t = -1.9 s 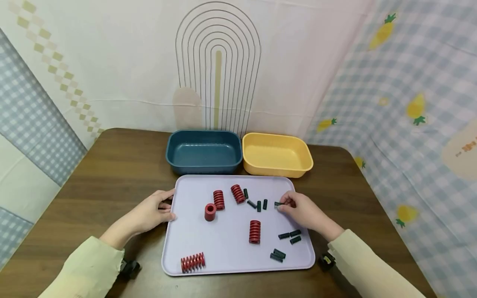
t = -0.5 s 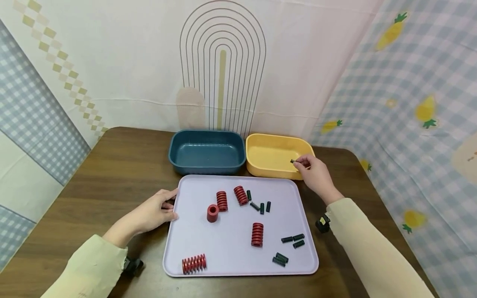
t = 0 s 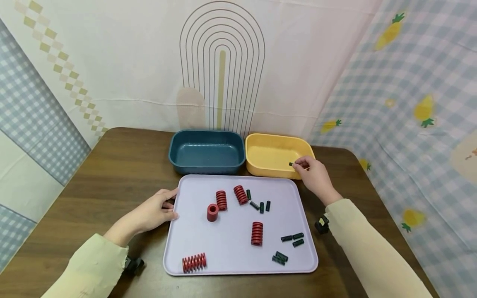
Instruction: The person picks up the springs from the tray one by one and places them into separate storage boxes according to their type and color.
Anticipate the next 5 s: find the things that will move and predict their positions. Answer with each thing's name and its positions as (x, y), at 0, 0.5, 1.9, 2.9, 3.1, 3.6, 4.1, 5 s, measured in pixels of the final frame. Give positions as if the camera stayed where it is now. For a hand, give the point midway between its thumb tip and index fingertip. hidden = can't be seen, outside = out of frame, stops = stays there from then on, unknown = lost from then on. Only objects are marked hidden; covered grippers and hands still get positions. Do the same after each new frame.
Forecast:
small dark green spring: (291, 165) (261, 150) stops
large red spring: (257, 233) (257, 233) (257, 232) (257, 216) (254, 201) (245, 173) (237, 159) (236, 157)
right hand: (296, 164) (299, 164) (255, 233) (255, 216) (253, 201) (244, 173) (237, 156) (235, 154)

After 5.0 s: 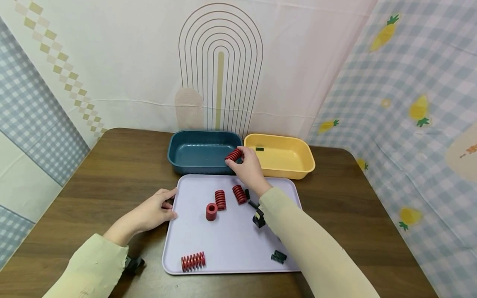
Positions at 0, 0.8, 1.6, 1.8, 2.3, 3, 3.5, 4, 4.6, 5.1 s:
large red spring: (234, 156) (220, 153) stops
large red spring: (211, 212) (211, 212) (211, 212) (211, 212) (212, 212) (214, 211) (220, 198) (230, 167) (225, 157) (221, 162)
right hand: (234, 153) (227, 161) (212, 205) (211, 208) (209, 210) (213, 210) (221, 195) (234, 164) (225, 154) (223, 157)

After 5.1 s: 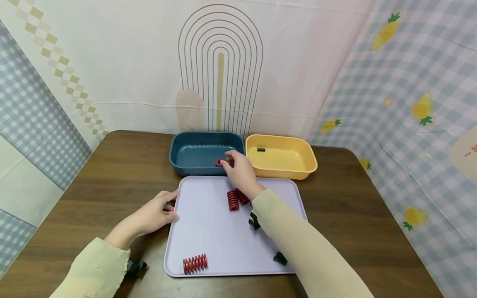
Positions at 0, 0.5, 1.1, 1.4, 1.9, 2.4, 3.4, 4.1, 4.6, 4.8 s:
small dark green spring: (268, 206) (268, 206) (268, 206) (268, 206) (268, 206) (268, 205) (284, 180) (300, 163) stops
right hand: (224, 158) (228, 158) (251, 184) (266, 197) (270, 203) (269, 206) (284, 182) (301, 164) stops

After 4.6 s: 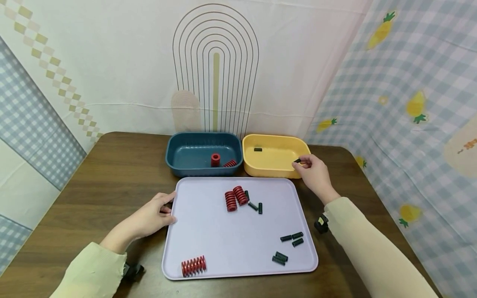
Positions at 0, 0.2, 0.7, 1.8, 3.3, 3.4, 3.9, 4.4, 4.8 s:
small dark green spring: (297, 161) (297, 162) (289, 152) stops
small dark green spring: (286, 238) (286, 238) (286, 238) (286, 238) (291, 180) (291, 174) (290, 159) (284, 158) (282, 158)
right hand: (297, 161) (298, 162) (297, 166) (287, 237) (293, 184) (293, 178) (293, 163) (288, 160) (287, 162)

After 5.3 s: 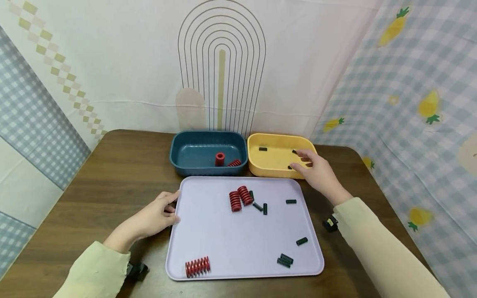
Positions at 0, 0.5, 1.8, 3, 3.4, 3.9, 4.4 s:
small dark green spring: (291, 201) (291, 201) (290, 197) (290, 194) (298, 173) (291, 159) (288, 159)
right hand: (294, 158) (296, 179) (288, 197) (292, 193) (300, 171) (294, 159) (291, 159)

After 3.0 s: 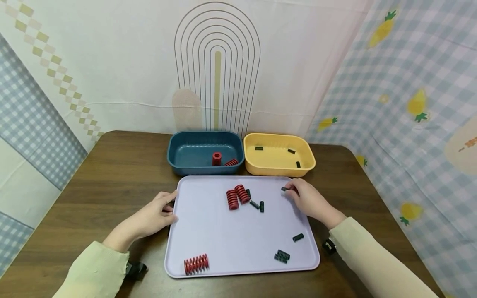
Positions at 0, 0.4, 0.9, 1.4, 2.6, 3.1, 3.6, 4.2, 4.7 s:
small dark green spring: (285, 189) (293, 168) (286, 155) (283, 156) hidden hidden hidden hidden hidden
right hand: (288, 191) (295, 169) (290, 158) (287, 158) (262, 171) (247, 192) (242, 192) stops

